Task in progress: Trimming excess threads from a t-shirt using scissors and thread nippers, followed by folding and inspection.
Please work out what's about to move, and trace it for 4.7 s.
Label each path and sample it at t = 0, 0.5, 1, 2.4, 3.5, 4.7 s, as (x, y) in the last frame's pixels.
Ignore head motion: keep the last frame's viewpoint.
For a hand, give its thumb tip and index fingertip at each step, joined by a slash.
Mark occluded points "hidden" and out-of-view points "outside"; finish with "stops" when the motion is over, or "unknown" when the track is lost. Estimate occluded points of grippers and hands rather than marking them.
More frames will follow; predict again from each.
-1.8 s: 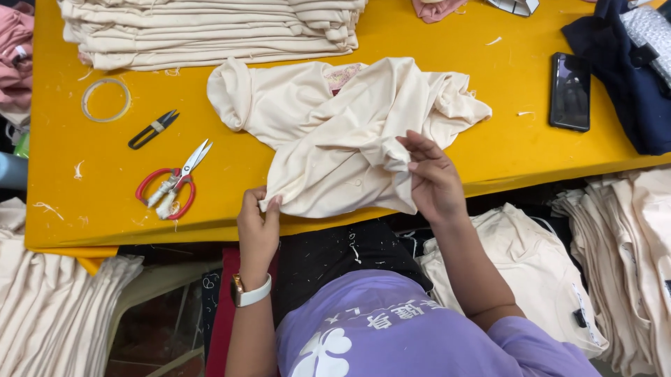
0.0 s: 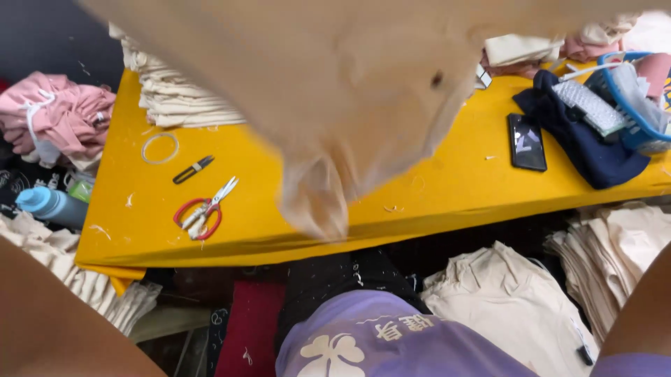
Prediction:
cream FUBU t-shirt: hidden hidden (357, 36) (336, 114) (344, 117) (346, 114)

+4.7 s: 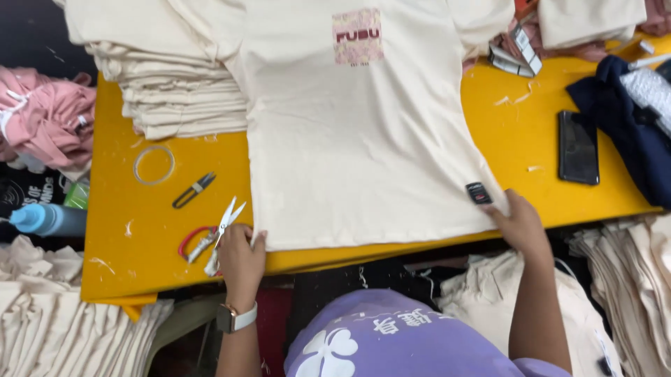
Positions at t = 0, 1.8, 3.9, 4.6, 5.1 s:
cream FUBU t-shirt: (362, 120) (371, 143) (274, 159) (277, 189) (377, 143)
left hand: (261, 231)/(248, 235) outside (254, 214)/(245, 207) (258, 215)/(253, 205) (223, 211)/(229, 213)
right hand: (485, 205)/(502, 207) outside unknown

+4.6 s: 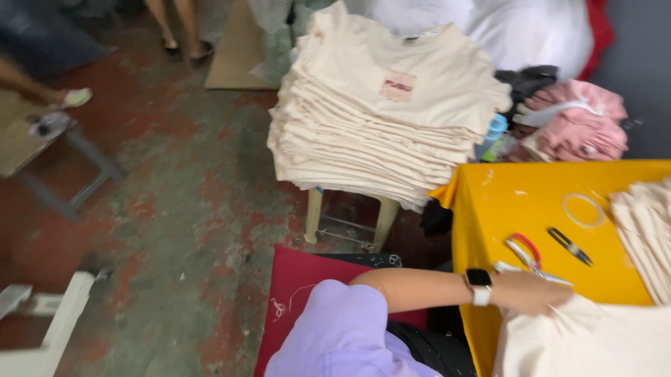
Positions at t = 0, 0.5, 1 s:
cream FUBU t-shirt: (592, 343) outside outside
left hand: (548, 315)/(557, 309) (562, 284)/(554, 287) (576, 285)/(578, 268)

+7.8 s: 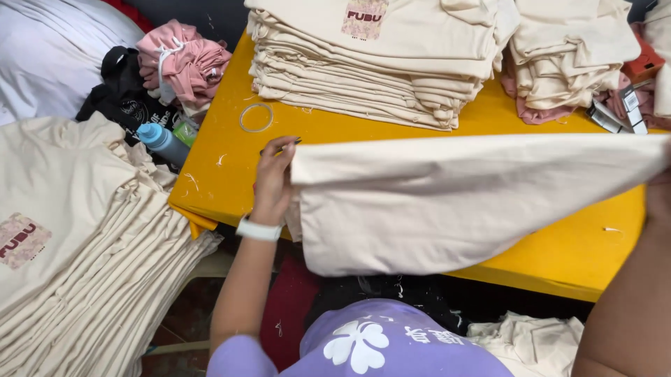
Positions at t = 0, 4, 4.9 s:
cream FUBU t-shirt: (440, 194) outside outside
cream FUBU t-shirt: (524, 348) (524, 348) outside
left hand: (297, 150)/(293, 143) (490, 331)/(489, 327) (507, 374)/(507, 372)
right hand: (648, 145)/(651, 129) (476, 345)/(479, 342) outside

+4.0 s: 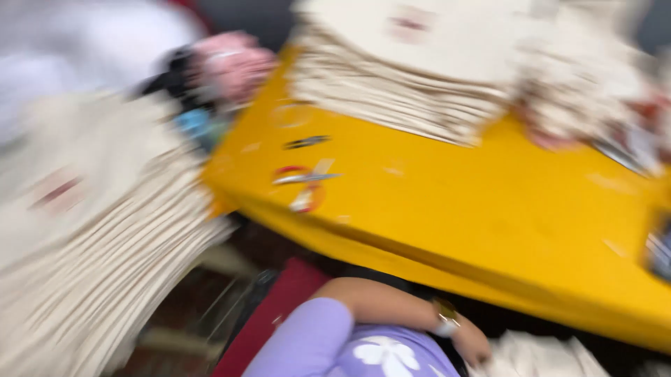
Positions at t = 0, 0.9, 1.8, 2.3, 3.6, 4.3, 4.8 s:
cream FUBU t-shirt: (540, 358) outside outside (515, 126) (462, 155) (462, 142) (463, 131)
black thread nippers: (306, 142) (306, 142) (306, 142) (306, 142) (306, 142) (365, 135) (422, 168)
left hand: (480, 360)/(479, 357) outside (517, 204)/(532, 204) (325, 77)/(325, 73) (396, 150)/(401, 141) (373, 146)/(370, 134) (431, 168)/(432, 167)
right hand: outside/(468, 375) outside outside outside (435, 193)/(464, 159) (430, 185)/(447, 165) (430, 191)/(457, 167)

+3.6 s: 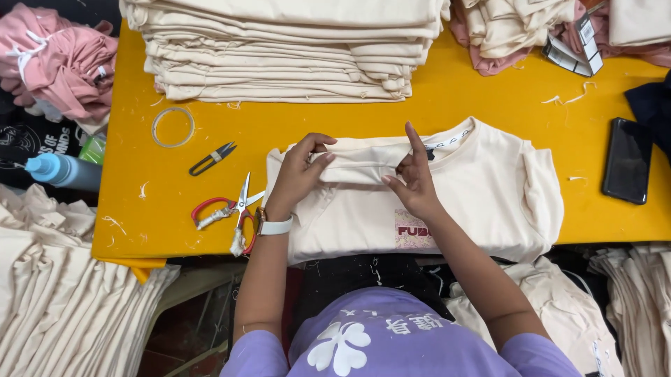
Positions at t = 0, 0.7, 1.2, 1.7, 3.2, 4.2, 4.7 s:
black thread nippers: (213, 159) (289, 143) (371, 176) (372, 185) (382, 189) (386, 197) (381, 195)
left hand: (333, 154)/(335, 140) (303, 155)/(294, 140) (381, 173)/(381, 173) (378, 190)/(370, 179) (386, 195)/(378, 183) (390, 200)/(382, 194) (383, 195)/(388, 188)
right hand: (390, 176)/(414, 131) (384, 181)/(397, 152) (386, 191)/(409, 158) (385, 193)/(412, 154) (389, 197)/(402, 179) (398, 186)/(392, 178) (402, 179)/(392, 167)

